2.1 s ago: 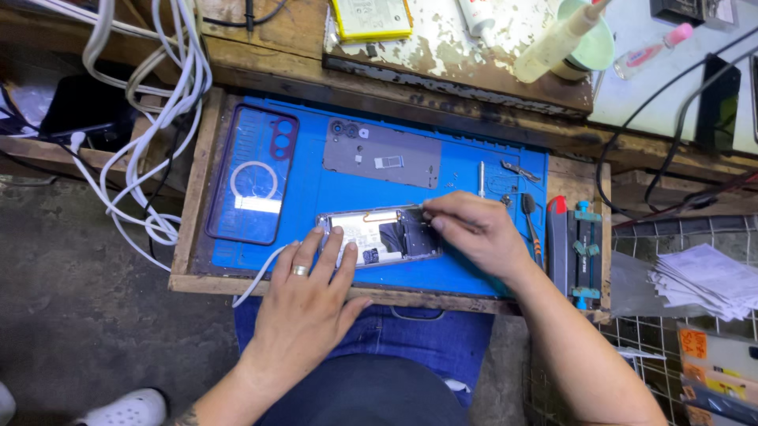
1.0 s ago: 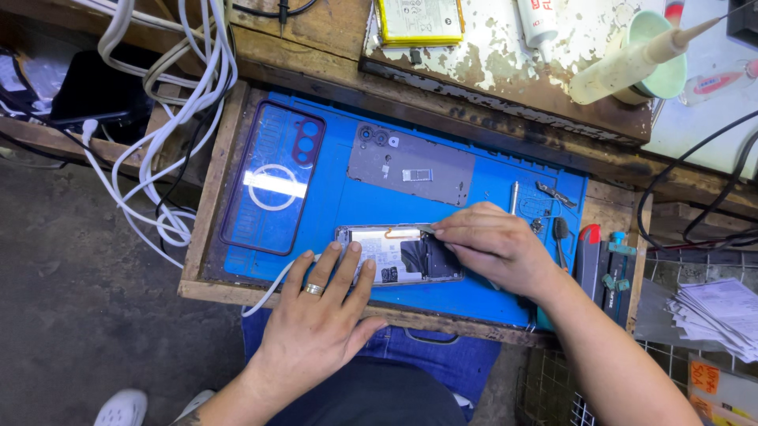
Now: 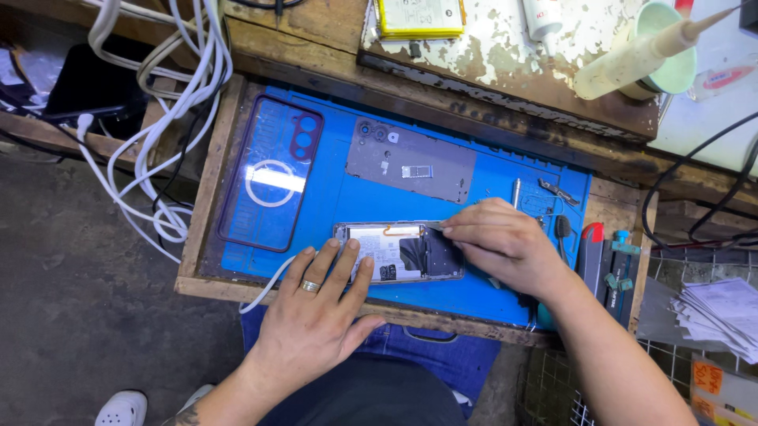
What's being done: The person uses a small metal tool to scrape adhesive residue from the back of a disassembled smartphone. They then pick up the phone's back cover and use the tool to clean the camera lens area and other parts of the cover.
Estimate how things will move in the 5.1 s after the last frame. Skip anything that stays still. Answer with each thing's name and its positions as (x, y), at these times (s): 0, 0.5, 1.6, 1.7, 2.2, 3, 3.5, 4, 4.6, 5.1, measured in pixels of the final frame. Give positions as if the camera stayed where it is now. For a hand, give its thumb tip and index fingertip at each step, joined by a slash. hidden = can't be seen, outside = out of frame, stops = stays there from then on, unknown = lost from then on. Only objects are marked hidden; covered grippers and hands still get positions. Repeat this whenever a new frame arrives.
small metal scraper with brown handle: (441, 227) (442, 229) (429, 230) (435, 229) (435, 229) (430, 228) (417, 227) (428, 227) (420, 229) (428, 229)
right hand: (461, 248)/(448, 233) (464, 249)/(452, 236) (449, 251)/(438, 236) (457, 251)/(444, 237) (459, 250)/(446, 236) (451, 248)/(440, 234) (438, 247)/(428, 234) (449, 247)/(438, 233) (441, 250)/(429, 236) (447, 253)/(437, 238)

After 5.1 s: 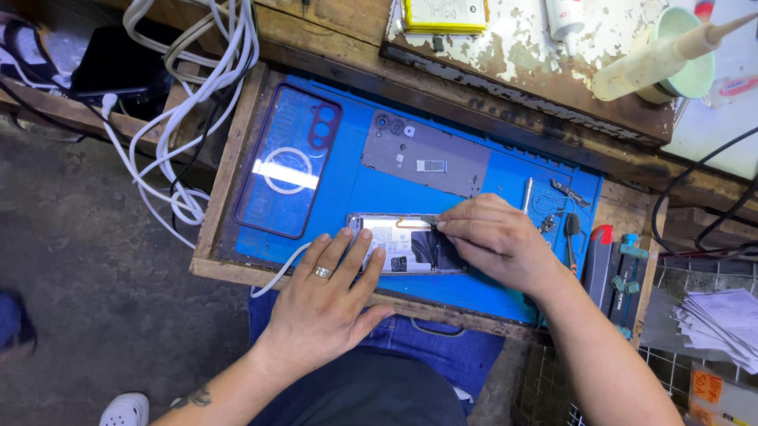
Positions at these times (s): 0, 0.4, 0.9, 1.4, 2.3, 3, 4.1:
small metal scraper with brown handle: (435, 220) (426, 219) (421, 220) (433, 221) (418, 219) (391, 215) (389, 213)
right hand: (453, 243)/(443, 228) (447, 241)/(437, 228) (442, 243)/(432, 228) (453, 243)/(442, 227) (439, 242)/(429, 227) (412, 235)/(399, 220) (410, 234)/(397, 219)

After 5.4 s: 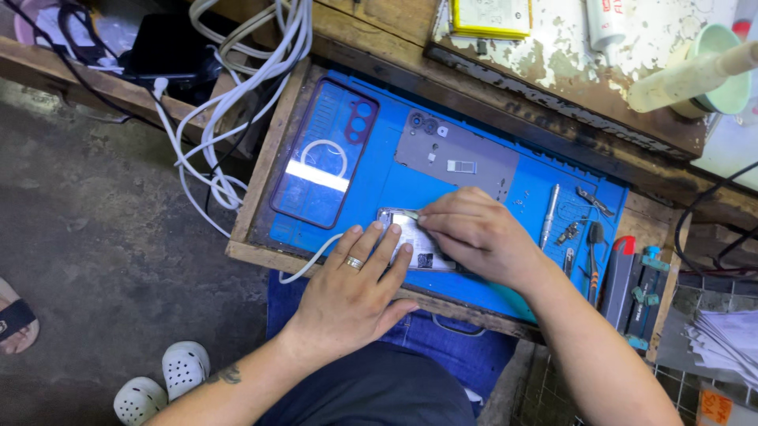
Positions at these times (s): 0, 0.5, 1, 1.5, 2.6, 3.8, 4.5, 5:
small metal scraper with brown handle: (416, 217) (422, 219) (398, 217) (401, 213) (437, 195) (592, 346) (539, 265) (511, 242)
opened smartphone with exposed battery: (432, 241) (437, 245) (430, 247) (431, 244) (438, 251) (446, 255) (457, 256) (454, 251)
left hand: (411, 311)/(407, 250) (412, 313)/(407, 253) (411, 313)/(405, 251) (412, 312)/(404, 252) (392, 220)/(387, 221) (462, 229)/(448, 225) (463, 228)/(453, 223) (424, 287)/(433, 233)
right hand: (436, 239)/(424, 224) (441, 241)/(429, 223) (419, 238)/(407, 225) (423, 233)/(413, 218) (441, 232)/(431, 212) (564, 334)/(570, 315) (518, 258)/(514, 246) (513, 254)/(508, 242)

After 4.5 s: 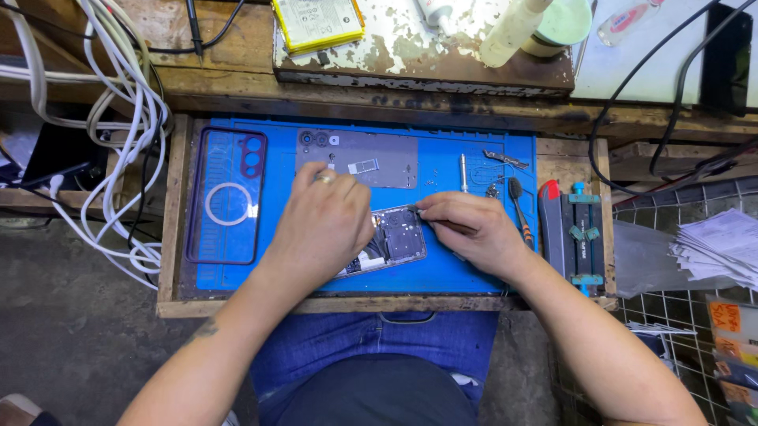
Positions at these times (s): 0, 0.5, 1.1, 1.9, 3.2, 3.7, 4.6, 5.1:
small metal scraper with brown handle: (456, 225) (425, 213) (422, 212) (421, 215) (446, 219) (496, 247) (501, 261) (465, 253)
left hand: (367, 214)/(355, 213) (353, 280)/(342, 228) (353, 279)/(337, 235) (352, 281)/(338, 236) (353, 246)/(353, 221) (359, 214)/(351, 217) (366, 207)/(355, 211) (346, 275)/(332, 216)
right hand: (436, 225)/(427, 216) (431, 223)/(421, 213) (430, 222)/(421, 213) (419, 224)/(413, 215) (433, 226)/(423, 214) (473, 244)/(475, 233) (477, 261)/(479, 247) (445, 258)/(440, 253)

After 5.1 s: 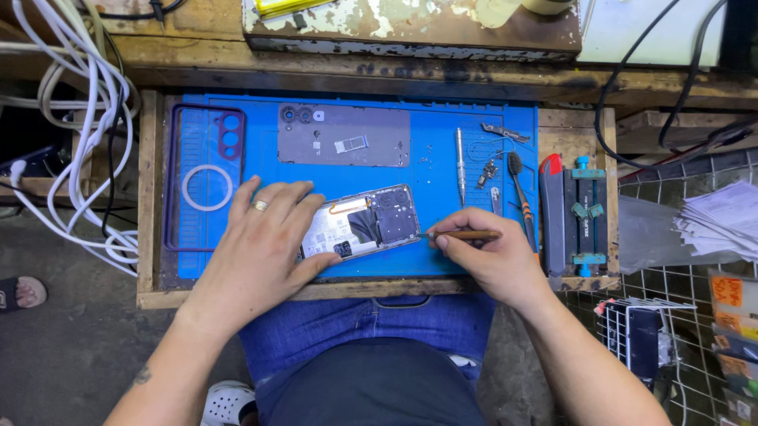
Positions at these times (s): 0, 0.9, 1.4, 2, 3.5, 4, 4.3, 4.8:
small metal scraper with brown handle: (462, 234) (458, 233) (455, 231) (405, 268) (312, 281) (313, 280) (310, 275) (307, 269)
left hand: (333, 259)/(317, 196) (327, 268)/(313, 204) (324, 272)/(312, 203) (282, 279)/(269, 213) (294, 278)/(276, 205) stops
right hand: (441, 240)/(436, 234) (436, 237)/(431, 234) (433, 235)/(428, 233) (385, 275)/(377, 261) (305, 281)/(302, 272) (305, 277)/(302, 268) (305, 275)/(304, 266) (301, 270)/(300, 260)

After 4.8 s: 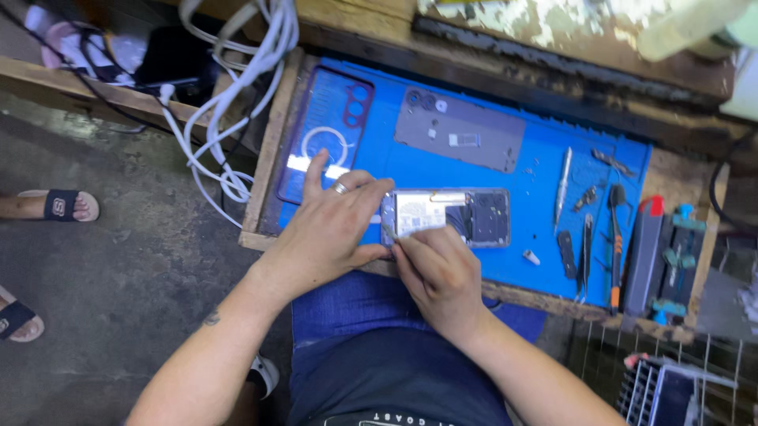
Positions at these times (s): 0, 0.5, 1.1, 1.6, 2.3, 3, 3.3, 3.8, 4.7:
small metal scraper with brown handle: (404, 252) (400, 243) (401, 240) (413, 232) (419, 237) (421, 234) (422, 234) (419, 229) (417, 235)
right hand: (396, 251)/(401, 241) (392, 239)/(395, 231) (397, 242)/(401, 232) (404, 230)/(409, 223) stops

